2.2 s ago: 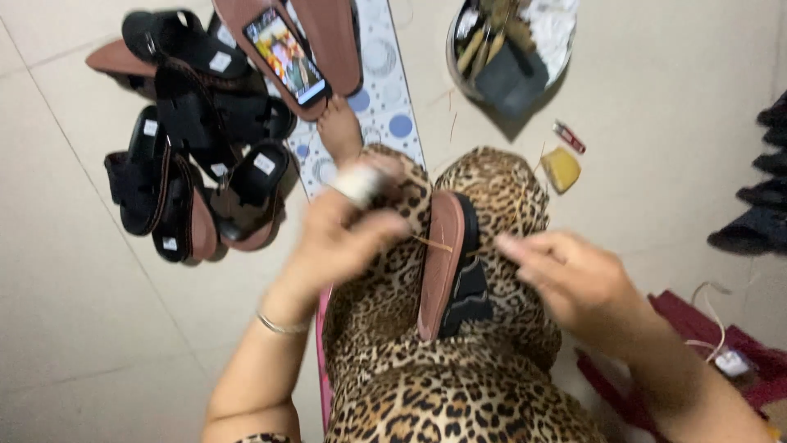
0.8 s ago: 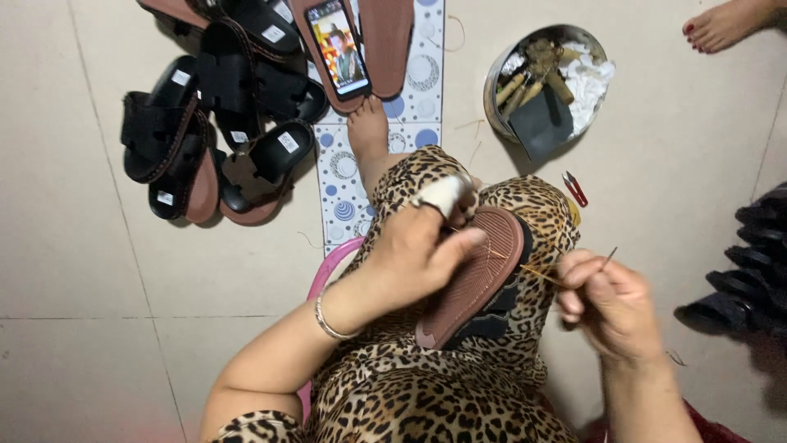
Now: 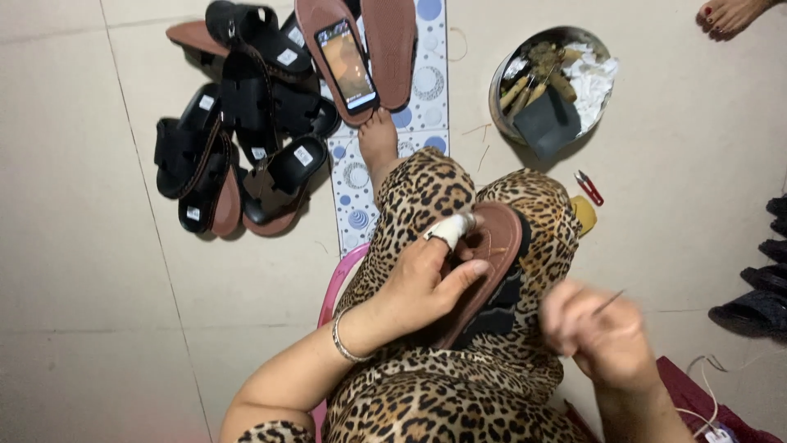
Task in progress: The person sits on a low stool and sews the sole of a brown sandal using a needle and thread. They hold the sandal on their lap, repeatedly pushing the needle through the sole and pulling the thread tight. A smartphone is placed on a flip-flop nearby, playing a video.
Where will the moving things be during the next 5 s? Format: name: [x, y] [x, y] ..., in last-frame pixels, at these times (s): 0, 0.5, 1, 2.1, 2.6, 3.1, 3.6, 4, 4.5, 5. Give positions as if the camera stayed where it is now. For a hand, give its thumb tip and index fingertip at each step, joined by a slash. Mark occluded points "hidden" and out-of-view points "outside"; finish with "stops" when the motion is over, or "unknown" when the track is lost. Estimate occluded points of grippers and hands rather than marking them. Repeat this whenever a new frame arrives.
brown-soled black sandal: [491, 271] [488, 268] [477, 296] [481, 281] [478, 270] [489, 251] [486, 277] [481, 277] [479, 307] [477, 271]
sewing awl needle: [605, 305] [649, 235] [539, 286] [544, 259] [529, 251] [548, 264] [608, 290] [528, 267] [575, 287] [578, 264]
orange sewing thread: [497, 253] [529, 253] hidden [516, 256] [497, 235] [518, 249] [539, 262] [495, 249] [502, 230] [510, 209]
left hand: [481, 264]/[478, 217] [478, 265]/[475, 239] [551, 198]/[537, 212] [497, 266]/[506, 208] [494, 252]/[475, 216] [503, 277]/[521, 250] [486, 248]/[479, 220] [476, 253]/[465, 244] [529, 218]/[533, 223] [420, 52]/[440, 66]
right hand: [577, 323]/[565, 336] [616, 233]/[621, 221] [534, 292]/[538, 267] [560, 273]/[527, 253] [521, 261]/[524, 245] [557, 284]/[543, 257] [570, 302]/[563, 309] [550, 262]/[540, 244] [562, 280]/[564, 247] [599, 216]/[578, 264]

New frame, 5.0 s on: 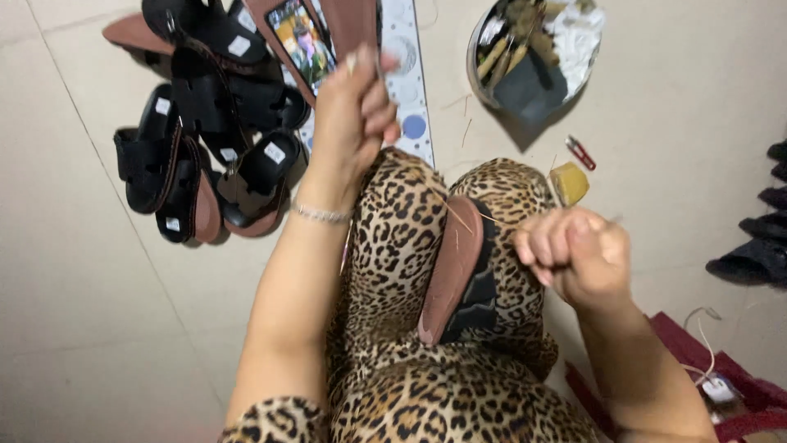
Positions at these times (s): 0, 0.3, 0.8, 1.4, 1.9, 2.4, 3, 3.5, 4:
brown-soled black sandal: [459, 268] [459, 268] [446, 296] [449, 279] [452, 275] [462, 262] [459, 258] [471, 263] [472, 272]
sewing awl needle: [556, 276] [652, 270] hidden hidden [503, 303] [502, 292] [493, 285] [506, 292] [610, 326]
orange sewing thread: [481, 219] [555, 253] [582, 299] [421, 288] [421, 278] [421, 268] [449, 281] [459, 286] [559, 312]
left hand: [367, 47]/[393, 60] [296, 128]/[268, 120] [455, 264]/[426, 246] [323, 240]/[299, 213] [452, 319]/[456, 257] [362, 234]/[358, 237] [430, 295]/[416, 282] [454, 283]/[453, 282] [442, 291]/[451, 266]
right hand: [575, 226]/[558, 272] [653, 217]/[629, 239] [615, 309]/[601, 317] [520, 318]/[505, 289] [499, 315]/[473, 300] [489, 298]/[495, 283] [480, 294]/[489, 284] [492, 295]/[501, 282] [602, 348]/[581, 310]

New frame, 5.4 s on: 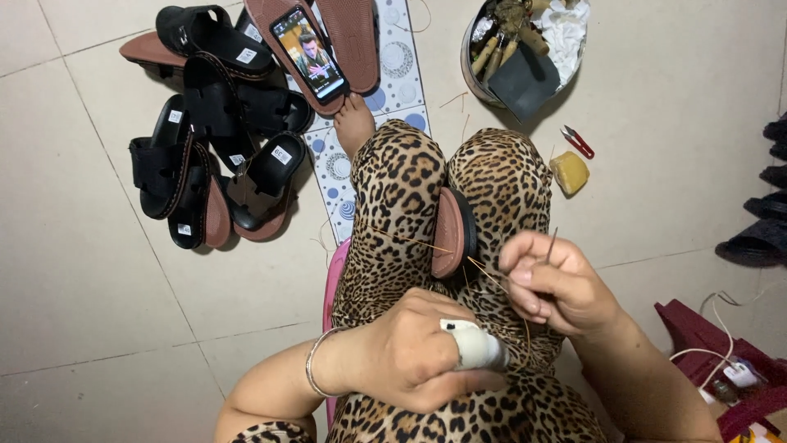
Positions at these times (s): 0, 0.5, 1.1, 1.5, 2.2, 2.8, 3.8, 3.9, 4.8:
sewing awl needle: [550, 249] [496, 292] [499, 301] [562, 213] [504, 260] [505, 252] [580, 248] [623, 236] [550, 272]
orange sewing thread: [489, 272] [429, 249] [476, 265] [475, 216] [515, 228] [450, 238] [507, 249] [507, 251] [500, 235]
left hand: [504, 380]/[482, 363] [467, 355]/[484, 349] [469, 210]/[464, 222] [322, 97]/[354, 103] [458, 270]/[460, 210] [442, 250]/[424, 246] [465, 268]/[452, 202] [454, 268]/[438, 210] [425, 255]/[434, 250]
right hand: [516, 274]/[502, 272] [487, 275]/[480, 268] [489, 303]/[484, 280] [536, 213]/[533, 258] [534, 284]/[491, 257] [496, 261]/[497, 251] [562, 265]/[550, 272] [592, 261]/[575, 270] [577, 204]/[583, 199]

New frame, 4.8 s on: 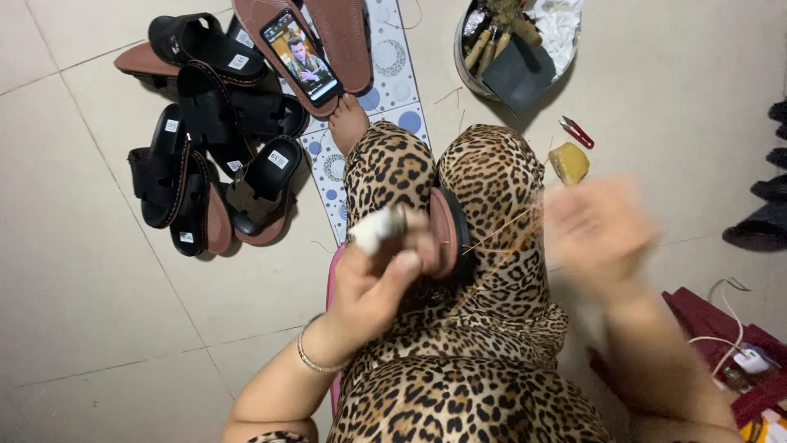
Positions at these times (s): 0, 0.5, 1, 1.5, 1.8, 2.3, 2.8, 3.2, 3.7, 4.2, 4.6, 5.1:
brown-soled black sandal: [449, 234] [449, 233] [449, 233] [457, 252] [444, 271] [450, 233] [456, 230] [456, 224] [467, 222] [467, 230] [457, 250] [455, 265]
sewing awl needle: [547, 269] [516, 286] [537, 220] [526, 275] [593, 307] [639, 268] [509, 272] [485, 267] [519, 273] [562, 277] [572, 282] [487, 308]
orange sewing thread: [498, 231] [469, 259] [456, 253] [483, 253] [464, 264] [422, 266] [443, 271] [447, 261] [416, 266] [501, 275] [501, 307] [477, 288]
left hand: [418, 257]/[428, 251] [448, 217]/[445, 238] [301, 127]/[324, 134] [480, 278]/[441, 207] [427, 268]/[404, 236] [421, 291]/[409, 237] [455, 285]/[457, 215] [445, 273]/[435, 236] [456, 299]/[486, 268] [485, 299]/[459, 201] [479, 317]/[460, 241] [462, 327]/[446, 268]
right hand: [575, 198]/[581, 192] [504, 244]/[497, 234] [513, 200]/[514, 249] [502, 270]/[488, 250] [558, 292]/[542, 292] [639, 261]/[651, 224] [525, 284]/[481, 267] [480, 273]/[473, 260] [508, 283]/[507, 251] [546, 290]/[531, 288] [543, 304]/[533, 308] [489, 305]/[485, 296]

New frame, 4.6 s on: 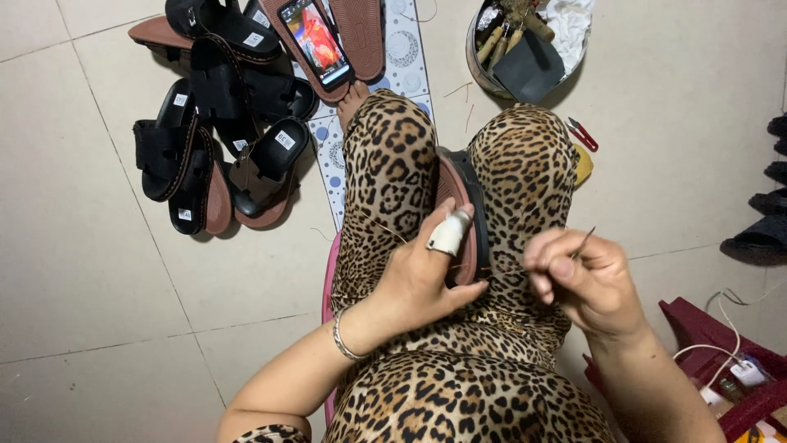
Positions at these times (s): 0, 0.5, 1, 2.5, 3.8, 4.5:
sewing awl needle: [582, 244] [490, 284] hidden [514, 259] [496, 256] [529, 266]
orange sewing thread: [507, 272] [480, 265] [568, 256] [503, 208] [456, 259] [489, 260]
left hand: [483, 286]/[468, 204] [467, 289]/[453, 229] [459, 271]/[479, 274] [469, 273]/[467, 200] [443, 275]/[417, 278] [469, 271]/[462, 265]
right hand: [551, 267]/[540, 272] [492, 281]/[488, 272] [638, 227]/[631, 210] [517, 266]/[487, 255] [488, 265]/[489, 243] [543, 288]/[531, 265]

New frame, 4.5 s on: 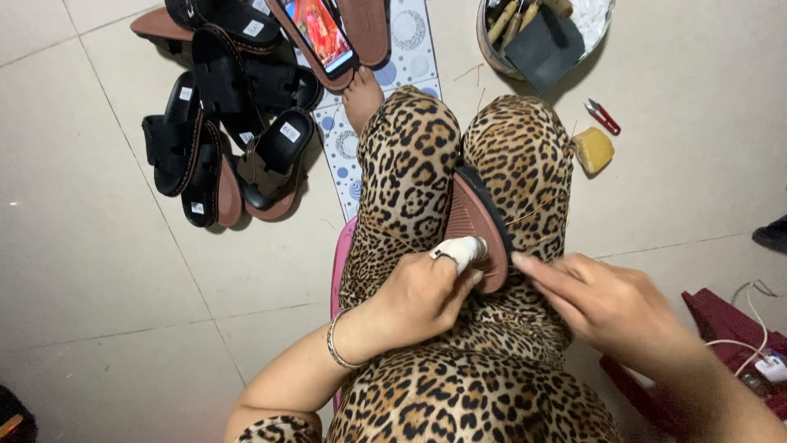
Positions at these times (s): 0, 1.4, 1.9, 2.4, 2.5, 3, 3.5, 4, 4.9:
brown-soled black sandal: [478, 230] [463, 221] stops
sewing awl needle: [535, 269] [581, 241] [577, 250] [516, 292] [528, 285] [614, 228] [565, 222] [594, 228] [597, 219]
orange sewing thread: [492, 265] [495, 262] [514, 248] [483, 260] [487, 262] [480, 263] [512, 242] [538, 238] [541, 229]
left hand: [470, 276]/[463, 269] [534, 366]/[496, 349] [473, 290]/[472, 270] [453, 201]/[465, 209] [408, 146]/[406, 156] [279, 118]/[310, 128] [358, 122]/[345, 125] [360, 90]/[347, 68] [361, 95]/[350, 95]
right hand: [549, 293]/[537, 269] [548, 263]/[541, 271] [558, 231]/[546, 238] [492, 288]/[492, 287] [503, 287]/[492, 285] [605, 188]/[587, 190] [540, 223]/[523, 241] [562, 232]/[540, 242] [562, 224]/[541, 236]

